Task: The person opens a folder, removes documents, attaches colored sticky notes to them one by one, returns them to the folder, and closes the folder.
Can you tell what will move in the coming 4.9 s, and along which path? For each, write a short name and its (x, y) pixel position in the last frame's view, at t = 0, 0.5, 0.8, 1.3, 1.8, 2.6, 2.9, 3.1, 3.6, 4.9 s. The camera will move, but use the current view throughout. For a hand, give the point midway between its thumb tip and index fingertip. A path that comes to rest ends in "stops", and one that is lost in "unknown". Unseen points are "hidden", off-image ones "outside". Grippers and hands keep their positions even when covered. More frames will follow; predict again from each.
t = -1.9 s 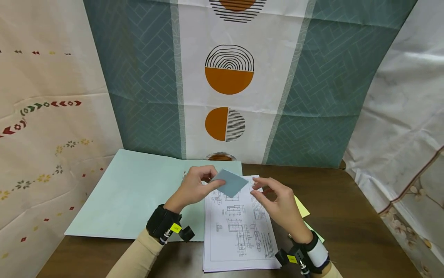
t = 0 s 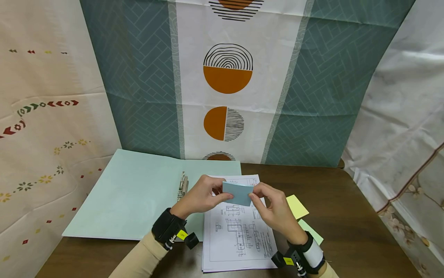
blue sticky note pad: (238, 194) (236, 195) (237, 195) (235, 188) (242, 190) (238, 193) (238, 193) (238, 194) (222, 174) (238, 197)
left hand: (231, 197) (233, 196) (235, 196) (232, 191) (230, 186) (231, 194) (232, 195) (232, 195) (217, 179) (237, 214)
right hand: (248, 199) (246, 201) (248, 198) (247, 193) (247, 197) (243, 200) (243, 200) (243, 200) (252, 185) (236, 202)

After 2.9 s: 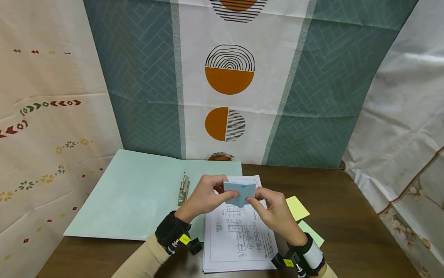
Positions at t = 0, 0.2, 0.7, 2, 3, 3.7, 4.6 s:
blue sticky note pad: (239, 194) (239, 195) (223, 175) (239, 198) (235, 190) (234, 189) (232, 186)
left hand: (233, 195) (233, 196) (218, 180) (239, 215) (233, 196) (230, 191) (227, 189)
right hand: (245, 200) (245, 200) (253, 186) (237, 203) (249, 195) (251, 193) (254, 189)

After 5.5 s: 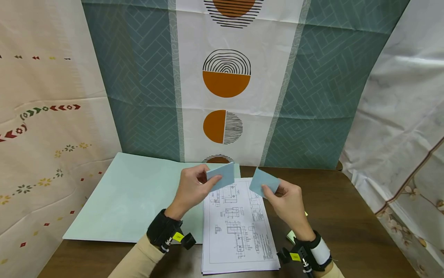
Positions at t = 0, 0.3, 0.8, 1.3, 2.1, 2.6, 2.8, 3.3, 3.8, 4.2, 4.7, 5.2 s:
blue sticky note pad: (221, 177) (212, 170) (205, 171) (183, 177) (183, 261) (178, 267) stops
left hand: (214, 181) (206, 174) (200, 174) (178, 180) (186, 251) (185, 263) (185, 263) (186, 256) (187, 256) (208, 199) (215, 181) (232, 185)

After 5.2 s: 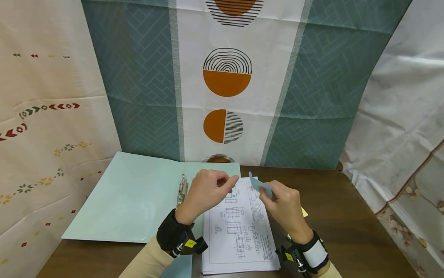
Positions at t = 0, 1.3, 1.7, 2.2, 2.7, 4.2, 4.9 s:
single blue sticky note: (260, 186) (231, 184) (241, 191) (250, 200) (244, 216) (246, 235) (247, 236)
left hand: (232, 186) (216, 176) (227, 183) (234, 193) (230, 216) (229, 228) (230, 228)
right hand: (261, 191) (272, 178) (259, 185) (256, 197) (252, 217) (252, 232) (245, 236)

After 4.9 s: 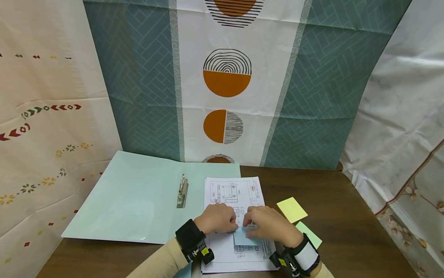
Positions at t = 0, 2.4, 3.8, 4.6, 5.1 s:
left hand: (230, 228) (230, 229) (231, 229) (237, 239) unknown
right hand: (245, 236) (244, 248) (248, 244) (259, 242) (260, 242)

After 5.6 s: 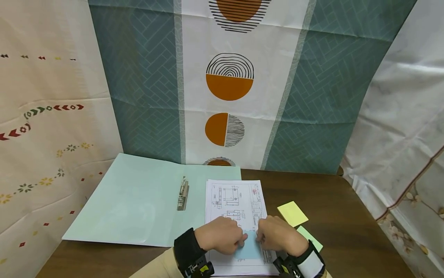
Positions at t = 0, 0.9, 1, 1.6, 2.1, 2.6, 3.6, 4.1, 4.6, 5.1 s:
green sticky note pad: (310, 239) (310, 239) (310, 239) (310, 239) (310, 239) (310, 239) (304, 248) (302, 248) (301, 238) (293, 202)
left hand: (236, 246) (232, 243) (229, 239) (233, 244) (235, 218) (233, 214) stops
right hand: (259, 245) (258, 246) (259, 246) (259, 245) (255, 234) (269, 218) (291, 227) (291, 238) (291, 230) (286, 204)

